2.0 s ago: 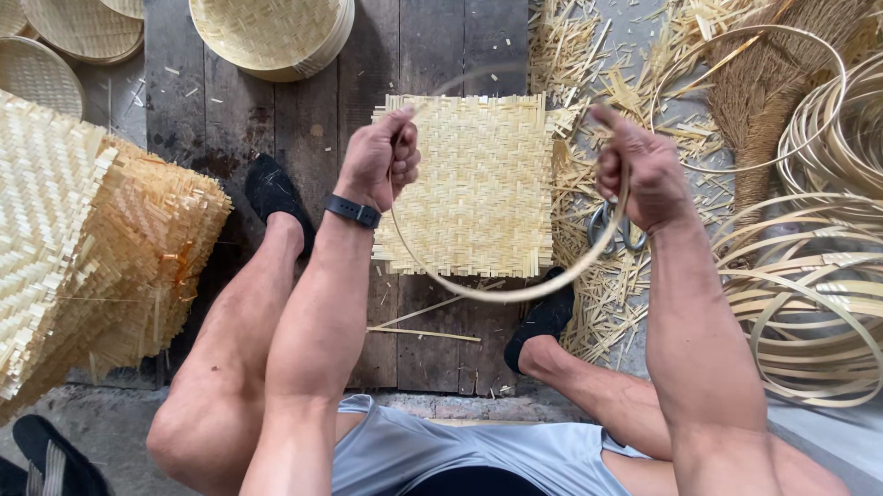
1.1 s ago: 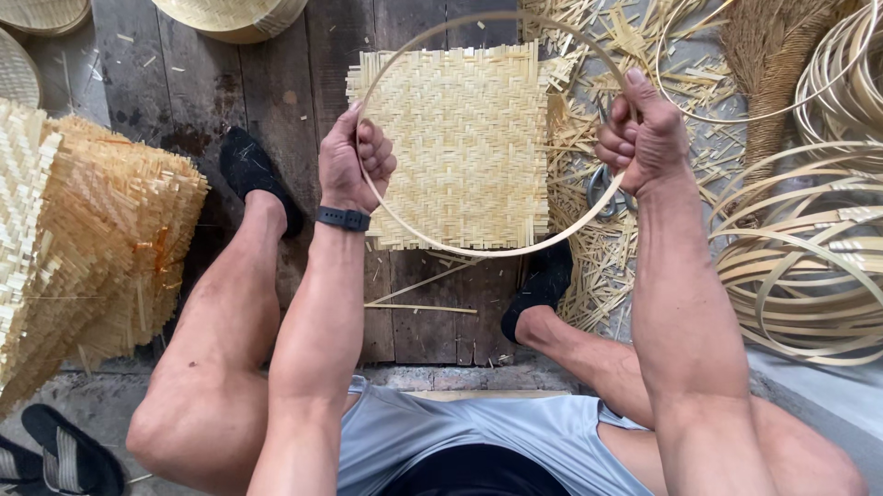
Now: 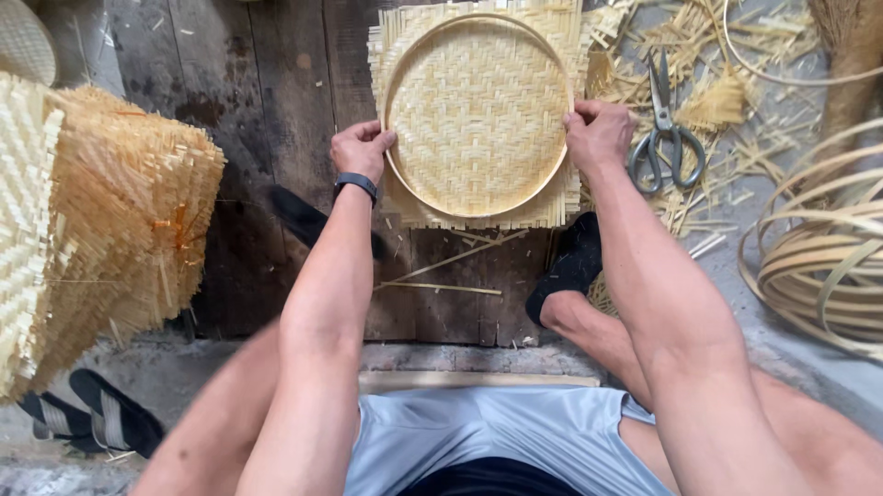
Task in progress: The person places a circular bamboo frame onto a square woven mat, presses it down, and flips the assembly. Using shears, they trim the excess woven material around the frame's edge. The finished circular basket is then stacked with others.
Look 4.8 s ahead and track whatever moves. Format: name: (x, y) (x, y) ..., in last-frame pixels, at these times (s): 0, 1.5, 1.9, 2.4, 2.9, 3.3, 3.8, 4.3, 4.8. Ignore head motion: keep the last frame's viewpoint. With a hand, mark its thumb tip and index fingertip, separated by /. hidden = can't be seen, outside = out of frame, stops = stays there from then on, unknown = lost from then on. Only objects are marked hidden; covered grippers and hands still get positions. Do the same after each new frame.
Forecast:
bamboo hoop: (479, 117) (480, 103) (474, 105) (476, 121) (467, 124) (461, 126) (461, 126) (459, 133) (470, 146)
woven bamboo mat: (477, 116) (475, 87) (471, 93) (474, 116) (467, 122) (461, 126) (461, 126) (459, 133) (470, 146)
left hand: (390, 130)/(377, 117) (461, 19)/(466, 15) (459, 17)/(455, 42) (463, 27)/(448, 52) (411, 51)/(405, 89) (355, 69)/(367, 75) (340, 113)/(350, 134) (342, 120)/(370, 123) (386, 120)/(372, 116)
right hand: (570, 114)/(575, 104) (440, 217)/(440, 159) (493, 26)/(499, 38) (540, 48)/(537, 92) (541, 47)/(536, 97) (616, 51)/(604, 79) (618, 133)/(626, 138) (571, 105)/(547, 124) (556, 135)/(559, 125)

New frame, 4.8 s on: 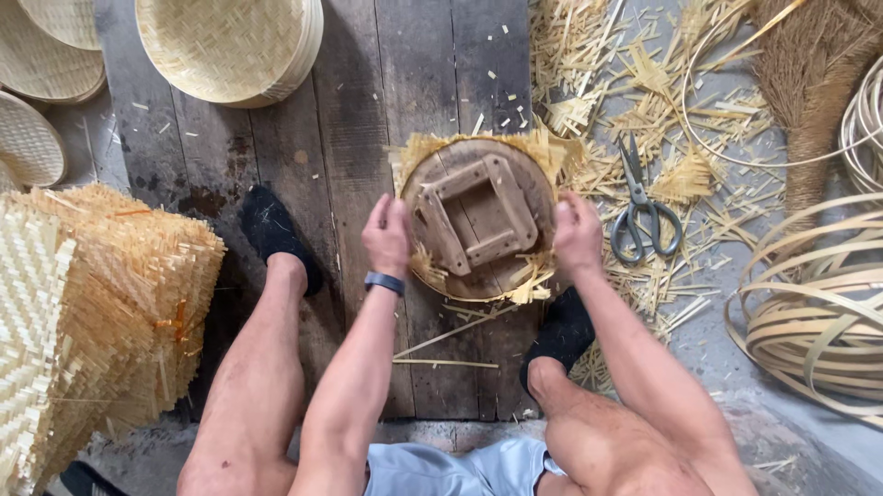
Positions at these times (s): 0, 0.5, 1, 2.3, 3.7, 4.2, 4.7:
bamboo hoop: (479, 218) (480, 226) (480, 232) (476, 215) (481, 230) (475, 235) (468, 226)
woven bamboo mat: (479, 218) (480, 226) (480, 232) (476, 215) (481, 230) (475, 235) (468, 226)
round wooden mold stool: (477, 216) (480, 225) (479, 231) (475, 215) (479, 230) (473, 234) (467, 227)
metal shears: (639, 203) (639, 203) (633, 204) (581, 218) (585, 208) (575, 210) (574, 205)
left hand: (398, 199)/(385, 191) (458, 245)/(416, 204) (530, 235)/(478, 190) (530, 244)/(490, 198) (493, 293)/(503, 235) (501, 264)/(476, 207) (509, 253)/(474, 194)
right hand: (561, 204)/(564, 191) (502, 230)/(520, 180) (623, 254)/(659, 231) (587, 225)/(604, 227) (600, 220)/(616, 214) (587, 218)/(602, 212) (578, 216)/(600, 212)

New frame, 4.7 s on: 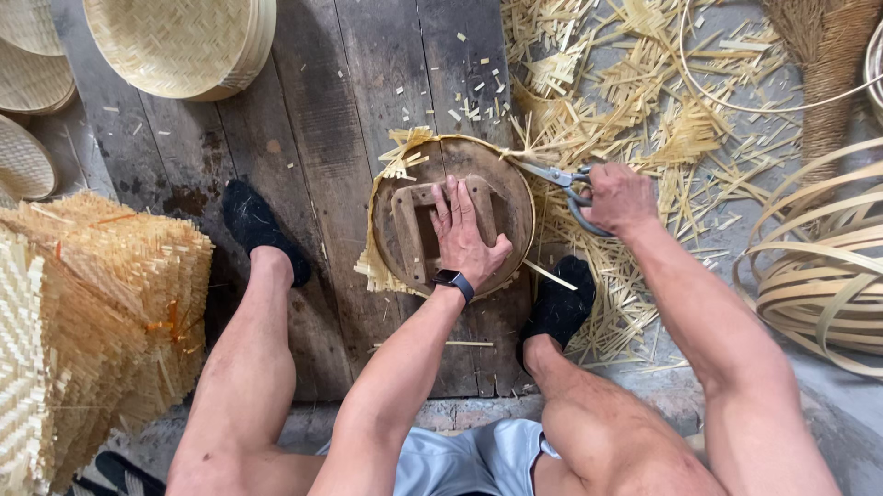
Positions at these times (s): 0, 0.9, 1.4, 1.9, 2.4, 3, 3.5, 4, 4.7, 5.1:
metal shears: (567, 182) (555, 178) (552, 180) (551, 186) (560, 179) (543, 193) (526, 173) (515, 169) (546, 179) (531, 173)
left hand: (499, 240)/(454, 181) (474, 267)/(479, 200) (472, 263)/(453, 197) (494, 239)/(446, 202) (488, 262)/(455, 206) (490, 264)/(456, 205) (491, 264)/(458, 205) (478, 276)/(466, 215) (501, 231)/(446, 189) (499, 246)/(457, 194)
right hand: (574, 193)/(600, 186) (573, 190)/(589, 188) (575, 194)/(585, 190) (566, 193)/(583, 194) (565, 197)/(594, 189) (550, 215)/(584, 192) (544, 191)/(566, 171) (537, 188)/(555, 162) (563, 187)/(585, 191) (553, 194)/(571, 181)

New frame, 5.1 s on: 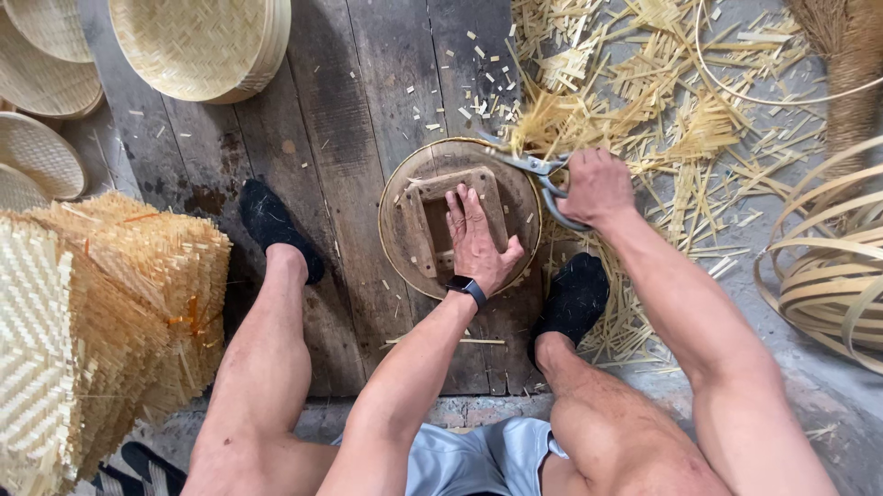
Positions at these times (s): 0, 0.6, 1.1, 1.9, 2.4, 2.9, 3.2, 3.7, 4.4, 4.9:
bamboo hoop: (461, 220) (463, 220) (462, 217) (466, 218) (475, 209) (477, 208) (475, 203) (466, 200) (440, 138) (395, 167)
woven bamboo mat: hidden hidden hidden hidden hidden hidden hidden hidden (440, 138) (395, 167)
round wooden mold stool: (459, 220) (461, 220) (462, 222) (465, 221) (475, 209) (478, 208) (476, 202) (470, 193) (548, 243) (517, 173)
metal shears: (542, 169) (558, 163) (635, 161) stops
left hand: (509, 243)/(467, 191) (505, 261)/(487, 199) (490, 129)/(476, 139) (411, 166)/(407, 164) (384, 202)/(391, 226) (422, 259)/(419, 264) (463, 285)/(455, 286) (442, 266)/(429, 270) (376, 202)/(362, 165) (285, 155)/(300, 154)
right hand: (566, 190)/(584, 177) (575, 181)/(598, 184) (553, 206)/(561, 195) (536, 229)/(540, 230) (552, 213)/(558, 198) (549, 230)/(550, 221) (551, 226)/(552, 222) (489, 215)/(504, 185) (591, 214)/(557, 206) (578, 197)/(539, 190)

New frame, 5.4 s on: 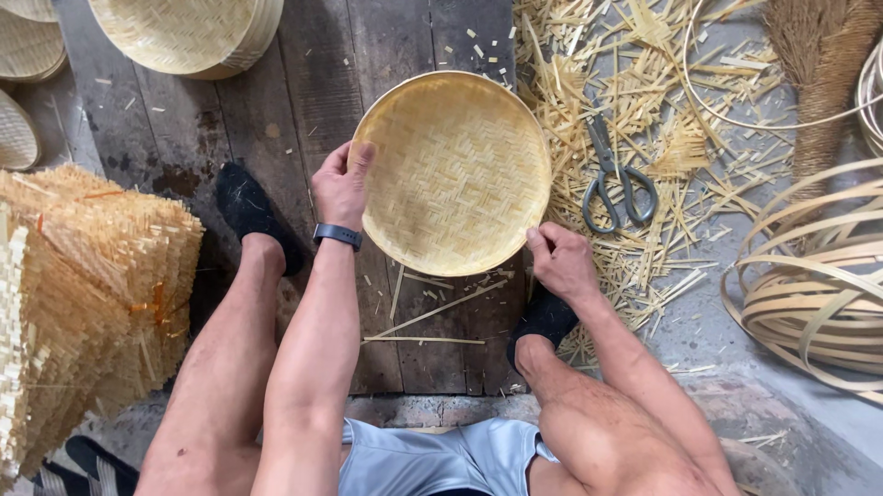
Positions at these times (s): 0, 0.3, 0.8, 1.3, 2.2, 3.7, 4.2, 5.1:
bamboo hoop: (450, 174) (460, 183) (447, 190) (313, 21) outside (139, 23) stops
woven bamboo mat: (450, 174) (460, 183) (447, 190) (313, 21) outside (139, 23) stops
woven bamboo mat: (12, 324) (12, 324) (12, 324) (12, 324) (12, 324) outside (245, 138) (475, 183)
left hand: (367, 151)/(361, 147) (383, 153)/(381, 136) (525, 263)/(528, 233) (320, 144)/(335, 127) (237, 60)/(245, 45) (55, 305)/(63, 298) (289, 290)/(294, 287) (384, 206)/(369, 205)
right hand: (530, 235)/(537, 245) (655, 215)/(636, 214) (554, 252)/(557, 243) (558, 247)/(559, 243) (557, 244)/(558, 240) (560, 243)/(561, 237) (580, 217)/(556, 211) (522, 214)/(554, 181)

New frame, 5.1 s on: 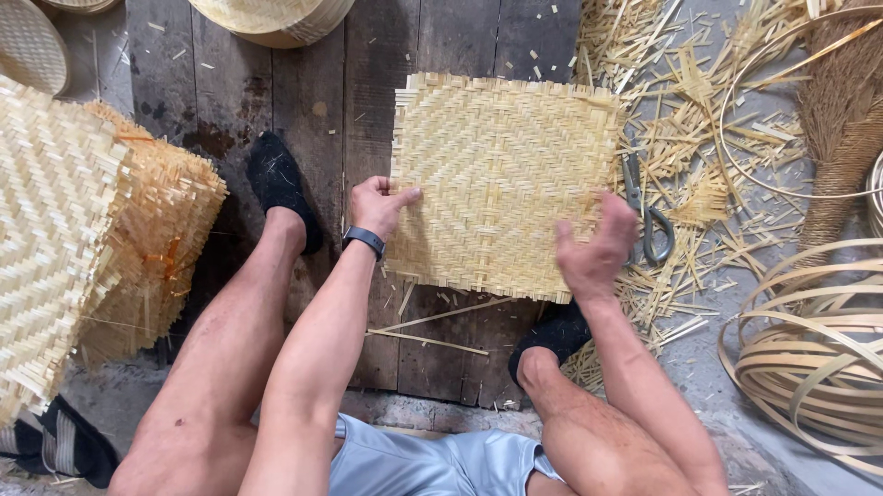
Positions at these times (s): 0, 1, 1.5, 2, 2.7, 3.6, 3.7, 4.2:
woven bamboo mat: (504, 186) (503, 184) (467, 172) (505, 182) stops
bamboo hoop: (807, 103) (807, 103) (824, 104) outside (573, 250) (568, 269) (556, 265) (532, 156)
left hand: (417, 192)/(400, 188) (419, 193)/(406, 185) (400, 183)/(387, 174) (469, 128)/(426, 76) (396, 106)/(402, 153) (434, 163)/(441, 205) (427, 157)/(437, 199) (352, 138)/(379, 176)
right hand: (559, 219)/(598, 192) (494, 247)/(502, 201) (764, 180)/(779, 149) outside (751, 184)/(729, 133) (663, 135)/(673, 179) (672, 127)/(666, 179) (728, 171)/(708, 129)

